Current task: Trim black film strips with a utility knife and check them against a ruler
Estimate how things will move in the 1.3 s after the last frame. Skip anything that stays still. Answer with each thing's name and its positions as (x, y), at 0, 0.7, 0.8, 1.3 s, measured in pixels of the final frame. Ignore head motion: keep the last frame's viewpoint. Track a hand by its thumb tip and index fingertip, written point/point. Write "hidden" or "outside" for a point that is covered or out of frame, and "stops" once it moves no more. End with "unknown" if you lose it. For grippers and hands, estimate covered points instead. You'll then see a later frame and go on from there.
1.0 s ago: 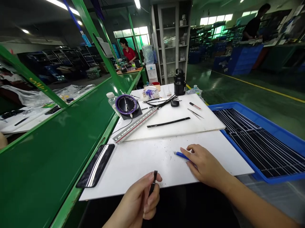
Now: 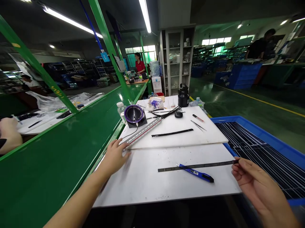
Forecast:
gray triangular ruler with red stripe: (142, 132) (141, 132) (140, 133) (177, 151)
black film strip: (198, 166) (198, 159) (199, 159) (205, 163)
left hand: (131, 150)/(130, 146) (130, 146)/(127, 144) (127, 145)/(125, 144) (143, 186)/(142, 170)
right hand: (236, 161)/(235, 157) (234, 159)/(235, 156) (235, 159)/(236, 156) (250, 153)/(249, 149)

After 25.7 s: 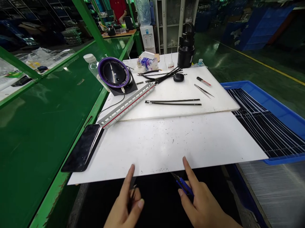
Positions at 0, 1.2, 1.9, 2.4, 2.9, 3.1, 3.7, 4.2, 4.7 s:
blue utility knife: (186, 187) (202, 196) (194, 209) (194, 219) (203, 216) (216, 197) (207, 183) (185, 180) (180, 182)
black film strip: hidden (170, 208) (170, 202) (169, 204) (162, 202) (162, 195) (156, 189) (153, 192) (154, 190)
right hand: (180, 190)/(183, 159) (194, 199)/(182, 176) (200, 215)/(180, 188) (201, 224)/(181, 194) (214, 225)/(190, 195) (219, 204)/(206, 181) (213, 198)/(202, 168) (191, 192)/(173, 169) (185, 192)/(168, 170)

